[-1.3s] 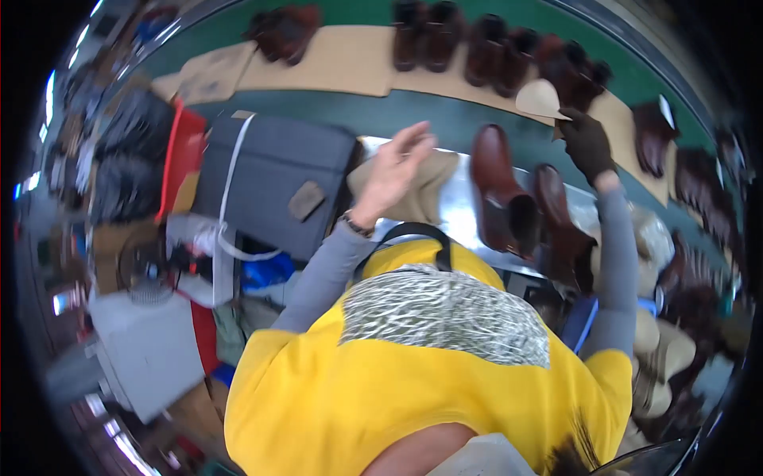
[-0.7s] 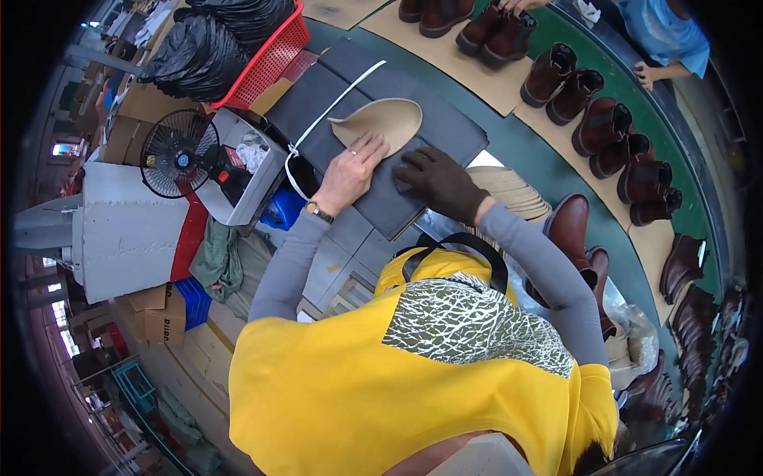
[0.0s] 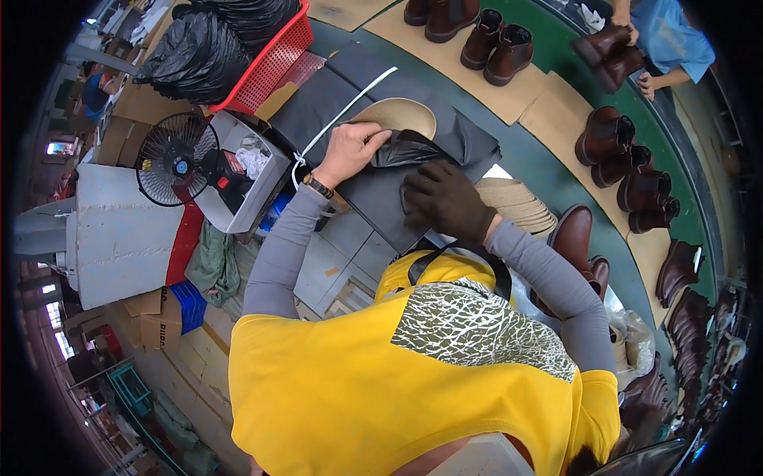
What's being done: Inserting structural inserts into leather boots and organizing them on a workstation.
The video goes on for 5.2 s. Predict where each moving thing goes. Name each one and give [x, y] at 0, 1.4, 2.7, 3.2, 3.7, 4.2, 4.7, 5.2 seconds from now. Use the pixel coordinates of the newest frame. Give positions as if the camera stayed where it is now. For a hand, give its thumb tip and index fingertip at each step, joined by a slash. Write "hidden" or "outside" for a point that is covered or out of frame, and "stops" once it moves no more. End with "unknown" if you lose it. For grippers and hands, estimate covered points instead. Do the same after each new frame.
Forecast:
brown leather ankle boot: [597, 276] [597, 276] [597, 276] [597, 276] [597, 276] [594, 300] [582, 293] [621, 258]
beige molded shoe insert: [397, 118] [547, 233] hidden hidden hidden hidden hidden hidden
black tissue paper sheet: [423, 149] [560, 248] [608, 218] [637, 260] [623, 363] [591, 333] hidden hidden
small gray-brown block: [411, 200] hidden [433, 199] stops
left hand: [388, 133]/[381, 134] [588, 202]/[605, 139] [623, 259]/[620, 160] [671, 248]/[673, 222] [617, 352]/[617, 334] [548, 357]/[569, 347] [588, 356]/[615, 350] [644, 335]/[743, 253]
right hand: [415, 216]/[405, 191] [557, 224]/[579, 191] [612, 271]/[624, 236] [651, 316]/[653, 271] [628, 383]/[630, 380] [592, 332]/[597, 328] [577, 320]/[585, 314] [628, 303]/[644, 286]

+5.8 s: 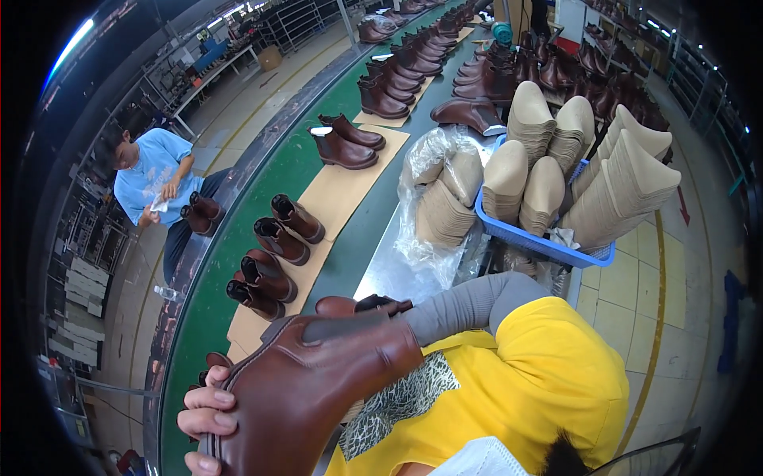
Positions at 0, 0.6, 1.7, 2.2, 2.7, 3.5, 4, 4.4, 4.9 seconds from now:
brown leather ankle boot: [346, 308] [346, 308] [367, 317] [382, 302] [380, 300] [327, 197] [310, 200] stops
brown leather ankle boot: [304, 387] [293, 377] [382, 252] [381, 264] [381, 264] [347, 173] [324, 178] stops
brown leather ankle boot: [354, 132] [354, 132] [354, 132] [354, 132] [354, 132] [354, 132] [342, 131] [350, 137] [338, 116]
left hand: outside/[207, 450] [310, 451]/[188, 369] [355, 310]/[328, 301] [378, 312]/[365, 290] [396, 294]/[369, 279] [352, 314]/[342, 312] [362, 315]/[352, 314] [360, 311]/[349, 309] [353, 305]/[340, 297]
right hand: [270, 343]/[276, 312] [306, 310]/[306, 288] [393, 274]/[390, 260] [425, 309]/[407, 280] [437, 316]/[408, 295] [310, 173]/[313, 169] [315, 141]/[319, 133] [343, 127]/[343, 124] [333, 104]/[330, 101]

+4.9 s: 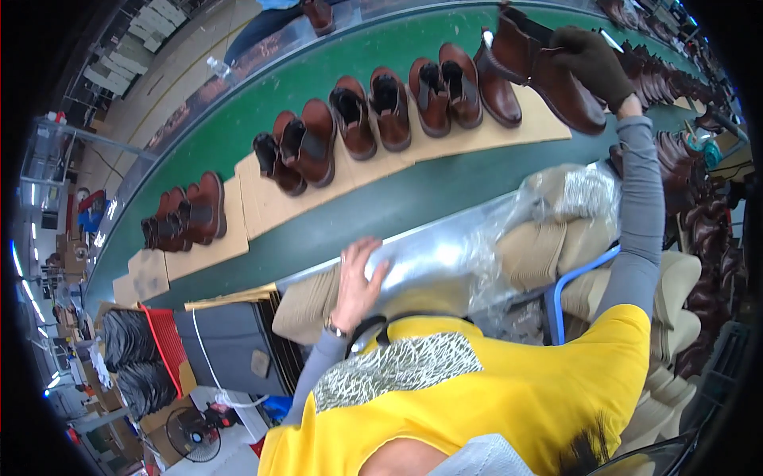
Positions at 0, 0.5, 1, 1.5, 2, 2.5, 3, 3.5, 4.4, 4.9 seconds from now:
brown leather ankle boot: [546, 69] [405, 272] [411, 269] [412, 269] [389, 308] [373, 309] stops
beige molded shoe insert: hidden hidden hidden hidden [295, 322] [304, 322] [254, 333] [228, 347] [214, 339] [211, 345]
left hand: [382, 265]/[376, 245] [389, 285]/[388, 264] [411, 265]/[410, 260] [408, 263]/[411, 264] [285, 313]/[278, 308] [293, 330]/[290, 323] [249, 347]/[246, 344] [252, 369]/[243, 356] [217, 353]/[214, 349] [233, 362]/[220, 351]
right hand: [553, 52]/[551, 44] [429, 299]/[420, 298] [424, 268]/[422, 265] [421, 265]/[421, 265] [363, 293]/[348, 273] [331, 329]/[293, 309] [337, 327]/[298, 313] [278, 360]/[260, 363] [258, 357]/[243, 355] [240, 349]/[229, 347]

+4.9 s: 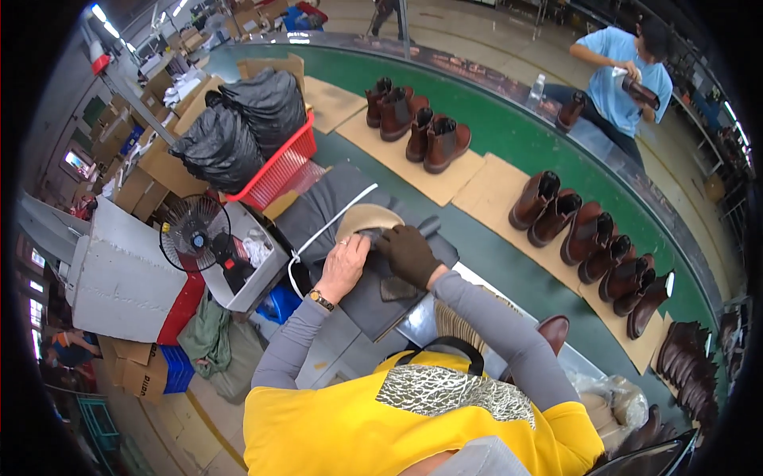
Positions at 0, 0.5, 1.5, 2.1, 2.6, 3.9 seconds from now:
black tissue paper sheet: [399, 244] [484, 233] [521, 285] [522, 258] [527, 259] [524, 267]
left hand: [359, 253]/[367, 235] [460, 256]/[468, 246] [538, 303]/[511, 218] [502, 242]/[495, 200] [517, 251]/[504, 204] [548, 291]/[525, 231]
right hand: [385, 257]/[377, 242] [477, 259]/[492, 221] [495, 304]/[501, 272] [513, 302]/[513, 286] [522, 299]/[524, 278] [535, 292]/[534, 265]

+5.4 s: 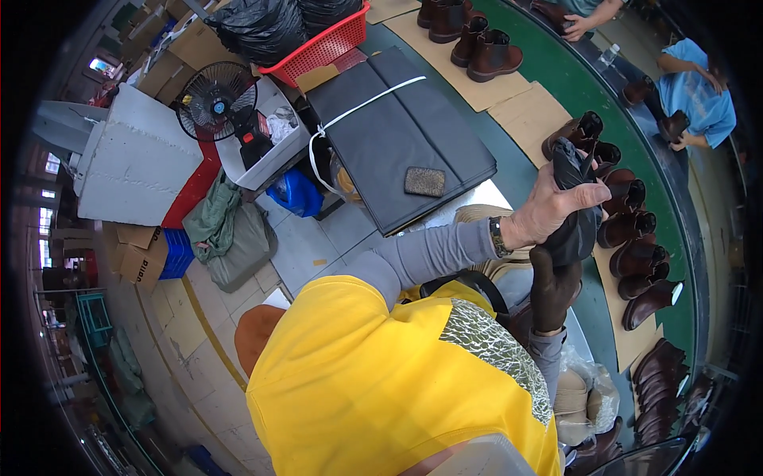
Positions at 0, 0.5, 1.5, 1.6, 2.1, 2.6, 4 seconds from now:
black tissue paper sheet: [575, 205] [574, 206] [574, 212] [573, 212] [573, 213] [572, 212] [594, 310]
left hand: [601, 190]/[593, 166] [597, 190]/[590, 166] [598, 201]/[590, 175] [596, 200]/[587, 174] [597, 202]/[589, 175] [595, 201]/[587, 173] [615, 309]/[636, 270]
right hand: [539, 248]/[551, 230] [537, 246]/[547, 230] [541, 252]/[552, 232] [541, 250]/[552, 231] [539, 251]/[551, 234] [538, 252]/[552, 232] [569, 331]/[588, 316]

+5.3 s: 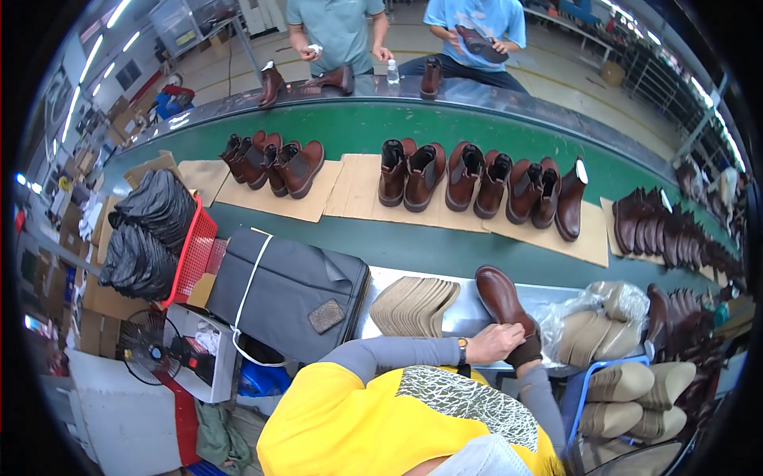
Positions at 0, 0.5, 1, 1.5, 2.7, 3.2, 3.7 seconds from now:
brown leather ankle boot: [505, 309] [528, 324] [487, 363] [490, 340] [510, 314] [512, 318] [559, 304]
left hand: [522, 343]/[518, 338] [493, 345]/[553, 278] [403, 436]/[496, 376] [463, 317]/[523, 224] [487, 263]/[488, 251] [469, 260]/[471, 250] [450, 259]/[450, 252]
right hand: [501, 336]/[502, 323] [512, 296]/[506, 279] [544, 286]/[529, 238] [538, 287]/[510, 212] [509, 340]/[508, 333] [508, 361]/[510, 358] [584, 308]/[582, 306]

